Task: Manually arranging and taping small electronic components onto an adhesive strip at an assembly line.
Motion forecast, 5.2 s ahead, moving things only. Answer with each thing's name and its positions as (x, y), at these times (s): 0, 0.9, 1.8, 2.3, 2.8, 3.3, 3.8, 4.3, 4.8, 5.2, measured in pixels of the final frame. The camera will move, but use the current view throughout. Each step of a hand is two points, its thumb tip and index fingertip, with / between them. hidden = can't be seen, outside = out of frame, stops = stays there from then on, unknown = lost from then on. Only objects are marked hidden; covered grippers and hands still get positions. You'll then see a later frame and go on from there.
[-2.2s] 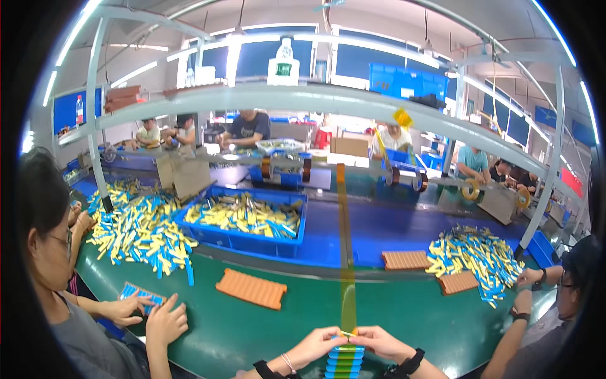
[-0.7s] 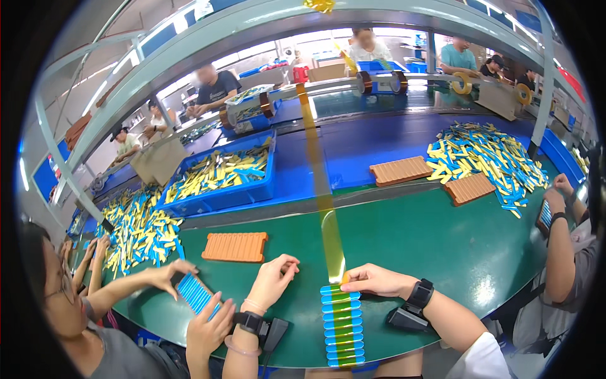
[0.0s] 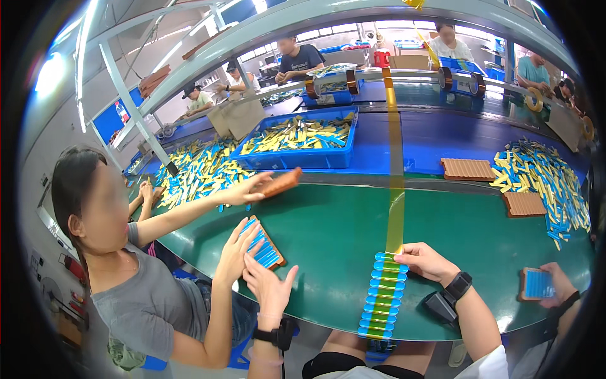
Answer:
amber tape strip with blue components: (384, 289) (398, 287) (385, 363) (391, 361) (393, 360) (396, 346) (404, 305) (408, 291) (405, 299) (426, 287)
orange grooved tray: (262, 244) (354, 273) (387, 273) (401, 299) (404, 296) stops
left hand: (294, 268)/(249, 253) (366, 315)/(326, 286) (374, 323)/(370, 294) (376, 356)/(377, 326) (377, 349)/(382, 323) (376, 350)/(393, 345) (376, 351)/(391, 345) (412, 195)/(414, 198) (411, 205)/(413, 206) (401, 179)/(408, 170)
right hand: (396, 256)/(390, 260) (410, 246)/(406, 253) (386, 362)/(391, 360) (405, 358)/(416, 351) (409, 356)/(426, 353) (416, 354)/(430, 350) (401, 330)/(417, 324) (400, 334)/(408, 314) (405, 242)/(415, 226) (458, 268)/(446, 256)

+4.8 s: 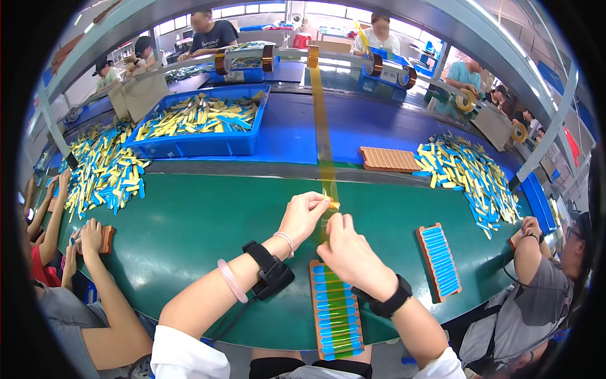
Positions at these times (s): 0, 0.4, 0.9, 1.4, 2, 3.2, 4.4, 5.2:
amber tape strip with blue components: (335, 303) (362, 296) (372, 296) (372, 296) (338, 302) (325, 325) (339, 357) (335, 358)
orange grooved tray: (336, 309) (336, 309) (314, 295) (204, 194) stops
orange grooved tray: (439, 262) (439, 262) (439, 262) (439, 262) (389, 299) (319, 282) (319, 282) (325, 305)
left hand: (330, 199)/(332, 200) (323, 173)/(330, 161) (279, 276)/(307, 260) (230, 208)/(226, 182) (331, 272)/(333, 268) (320, 327)/(319, 327) (334, 354)/(330, 349) (318, 355)/(304, 329)
right hand: (329, 245)/(339, 226) (399, 276)/(382, 261) (428, 293)/(433, 268) (453, 304)/(465, 268) (399, 340)/(423, 308) (339, 337)/(337, 321) (347, 368)/(343, 351) (349, 357)/(347, 347)

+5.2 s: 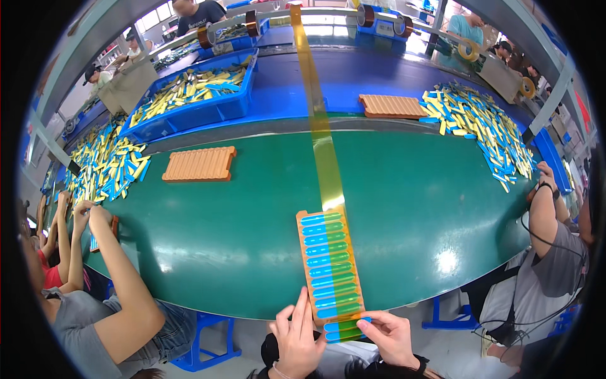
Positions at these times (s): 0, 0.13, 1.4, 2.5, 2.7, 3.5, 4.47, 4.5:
amber tape strip with blue components: (347, 328) (348, 331) (349, 297) (339, 265) (342, 266) (343, 261) stops
orange grooved tray: (329, 268) (333, 269) (342, 254) stops
left hand: (327, 326)/(309, 297) (330, 334)/(310, 304) (321, 324)/(346, 311) (289, 274)/(325, 247) (294, 270)/(327, 242) (319, 324)/(351, 312) (333, 133)/(338, 138) (333, 135)/(337, 141)
right hand: (360, 327)/(357, 315) (363, 323)/(360, 313) (398, 300)/(403, 296) (354, 301)/(367, 287) (354, 299)/(368, 286) (355, 293)/(368, 282) (339, 227)/(352, 211) (336, 216)/(350, 199)

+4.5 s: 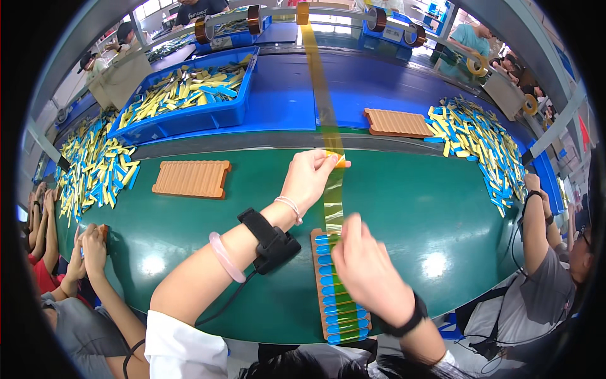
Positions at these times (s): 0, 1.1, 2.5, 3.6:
amber tape strip with blue components: (339, 284) (267, 281) (327, 321) (338, 354)
orange grooved tray: (340, 283) (379, 244) (466, 169) (466, 169)
left hand: (340, 154)/(343, 159) (244, 149)/(283, 184) (322, 290)/(322, 296) (316, 350)/(329, 347)
right hand: (340, 246)/(355, 229) (376, 268)/(371, 216) (338, 289)/(330, 297) (345, 352)/(348, 353)

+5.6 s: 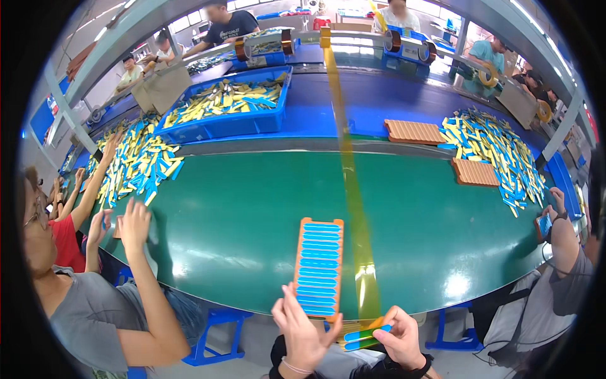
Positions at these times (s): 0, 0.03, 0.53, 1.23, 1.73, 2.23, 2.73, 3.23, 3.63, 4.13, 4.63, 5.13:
amber tape strip with blue components: (365, 336) (365, 337) (356, 335) (361, 328) (364, 318) (360, 275) (358, 264) (361, 271) (364, 253) (385, 267) stops
orange grooved tray: (319, 268) (325, 270) (350, 271) (358, 265) (362, 262) (358, 264) (358, 264) (358, 264) (358, 264) (361, 266) (246, 177) (233, 166)
orange grooved tray: (544, 226) (544, 226) (544, 226) (544, 226) (544, 226) (544, 226) (544, 226) (544, 226) (544, 226) (544, 226) (544, 226) (440, 257)
left hand: (335, 315)/(282, 286) (344, 318)/(291, 288) (356, 325)/(327, 294) (346, 327)/(334, 297) (333, 329)/(361, 316) (340, 328)/(366, 317) (348, 149)/(346, 156) (354, 160)/(359, 164) (351, 112)/(369, 124) (351, 259)/(372, 251) (223, 192)/(237, 166) (372, 243)/(360, 231)
right hand: (374, 333)/(380, 326) (375, 334)/(382, 325) (371, 330)/(377, 322) (376, 321)/(393, 317) (379, 324)/(393, 319) (369, 297)/(383, 290) (359, 300)/(372, 295) (351, 219)/(361, 202) (384, 227)/(376, 216) (427, 261)/(421, 242) (459, 284)/(494, 235) (437, 304)/(478, 261)

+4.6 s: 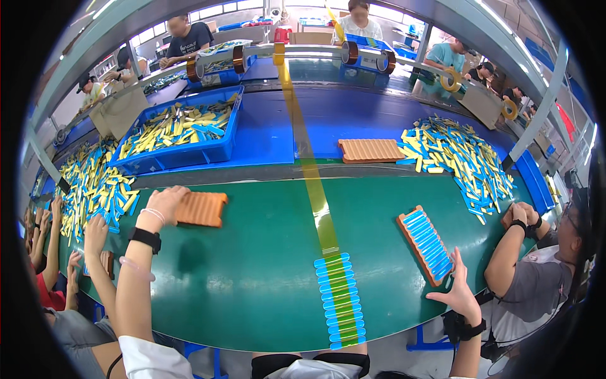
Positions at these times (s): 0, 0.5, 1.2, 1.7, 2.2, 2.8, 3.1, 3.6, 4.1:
amber tape strip with blue components: (340, 298) (341, 301) (244, 312) (296, 326) (327, 369) (327, 367) (331, 361) (328, 348) (318, 310)
orange grooved tray: (199, 208) (185, 199) stops
orange grooved tray: (426, 245) (406, 275) (283, 290) (275, 301) (275, 301) (299, 317) (311, 304) (311, 298) (312, 303)
left hand: (179, 225)/(190, 197) (331, 270)/(317, 258) (241, 265)/(246, 265) (302, 302)/(300, 300) (308, 360)/(297, 348) (309, 367)/(293, 343) (312, 363)/(299, 337) (309, 366)/(335, 359) (304, 361)/(331, 350)
right hand: (428, 298)/(461, 247) (406, 321)/(445, 277) (293, 326)/(321, 279) (314, 298)/(311, 298) (334, 368)/(335, 363) (336, 364)/(342, 351) (341, 356)/(357, 347) (338, 353)/(359, 346) (343, 335)/(356, 325)

